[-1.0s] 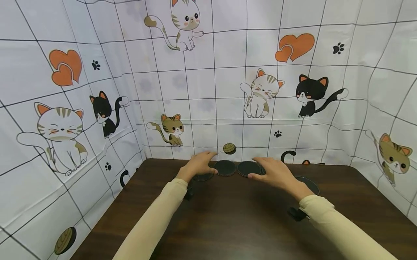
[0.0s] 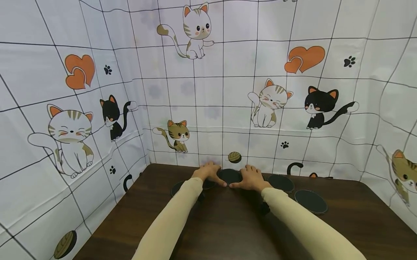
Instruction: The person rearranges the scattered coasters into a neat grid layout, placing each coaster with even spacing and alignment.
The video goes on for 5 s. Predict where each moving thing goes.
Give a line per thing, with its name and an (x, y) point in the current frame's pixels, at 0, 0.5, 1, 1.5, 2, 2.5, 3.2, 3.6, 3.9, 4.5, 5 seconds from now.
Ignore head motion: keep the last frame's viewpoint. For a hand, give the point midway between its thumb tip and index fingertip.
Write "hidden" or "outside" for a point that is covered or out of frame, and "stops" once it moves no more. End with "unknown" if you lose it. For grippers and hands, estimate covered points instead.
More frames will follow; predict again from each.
dark round coaster: (229, 176) (231, 176) (232, 175) (234, 166) (238, 177) (232, 197) (225, 209) stops
left hand: (225, 176) (226, 177) (227, 177) (230, 167) (232, 178) (225, 199) (216, 213) (214, 213) (213, 212) (214, 211) (230, 194)
right hand: (237, 178) (237, 178) (237, 178) (243, 169) (249, 182) (242, 201) (234, 212) (231, 212) (230, 212) (231, 212) (251, 197)

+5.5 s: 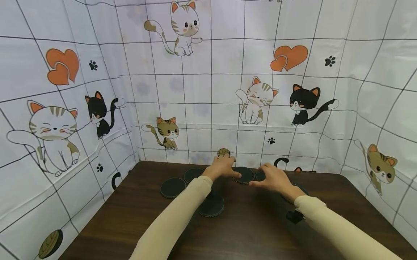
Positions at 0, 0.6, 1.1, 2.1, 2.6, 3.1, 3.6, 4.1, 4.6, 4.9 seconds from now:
dark round coaster: (244, 175) (244, 175) (244, 175) (243, 174) (244, 171) (249, 167) (251, 194) (248, 204) stops
left hand: (239, 169) (236, 177) (237, 178) (237, 177) (238, 173) (242, 170) (244, 198) (238, 207) stops
right hand: (255, 178) (256, 178) (254, 177) (252, 177) (252, 174) (260, 169) (263, 194) (259, 206) stops

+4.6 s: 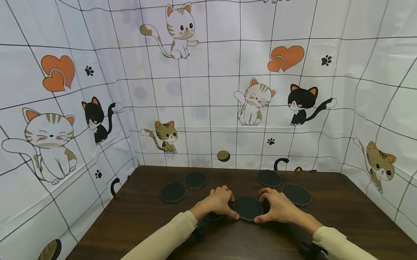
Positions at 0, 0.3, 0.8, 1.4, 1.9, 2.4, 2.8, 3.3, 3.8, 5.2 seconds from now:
left hand: (237, 210) (237, 210) (235, 211) (233, 211) (233, 210) (231, 195) (247, 179) (254, 175) (257, 179) (262, 181)
right hand: (259, 210) (259, 211) (257, 211) (257, 211) (257, 211) (264, 205) (277, 191) (282, 181) (280, 181) (277, 182)

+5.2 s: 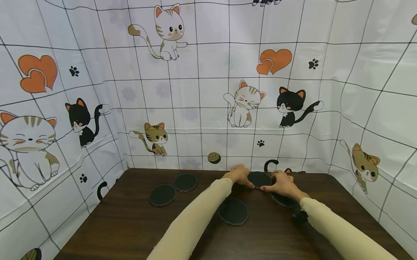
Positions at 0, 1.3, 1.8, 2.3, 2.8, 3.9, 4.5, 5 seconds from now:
dark round coaster: (260, 179) (264, 199) (266, 210) (268, 212) (266, 212) (261, 212) stops
left hand: (252, 183) (256, 203) (257, 214) (258, 215) (258, 213) (251, 213) (269, 197) (279, 197)
right hand: (267, 183) (276, 201) (278, 212) (280, 215) (279, 217) (273, 214) (292, 200) (295, 200)

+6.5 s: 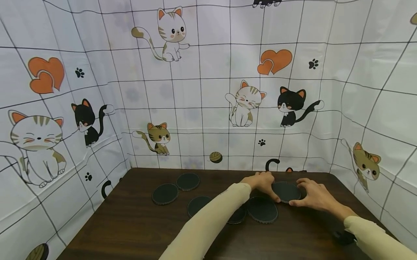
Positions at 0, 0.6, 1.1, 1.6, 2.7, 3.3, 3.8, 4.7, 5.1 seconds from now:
dark round coaster: (286, 192) (281, 191) (274, 219) (268, 238) (267, 239) stops
left hand: (279, 193) (274, 193) (266, 220) (257, 243) (254, 243) (230, 202) (199, 177) (184, 185) (184, 184)
right hand: (295, 194) (291, 196) (286, 221) (280, 239) (277, 231) (248, 205) (222, 186) (198, 184) (197, 185)

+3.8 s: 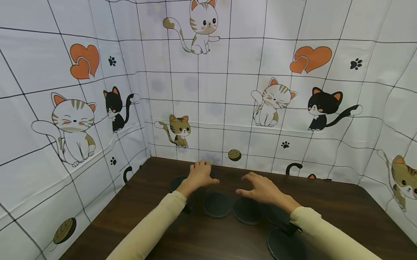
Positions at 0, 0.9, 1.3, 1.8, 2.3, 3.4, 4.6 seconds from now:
dark round coaster: (207, 175) (207, 175) (205, 177) (206, 177) (210, 172) (249, 205) (249, 242)
left hand: (218, 174) (201, 180) (201, 179) (202, 180) (207, 175) (242, 208) (240, 248)
right hand: (241, 186) (216, 181) (214, 182) (214, 180) (219, 175) (262, 208) (265, 248)

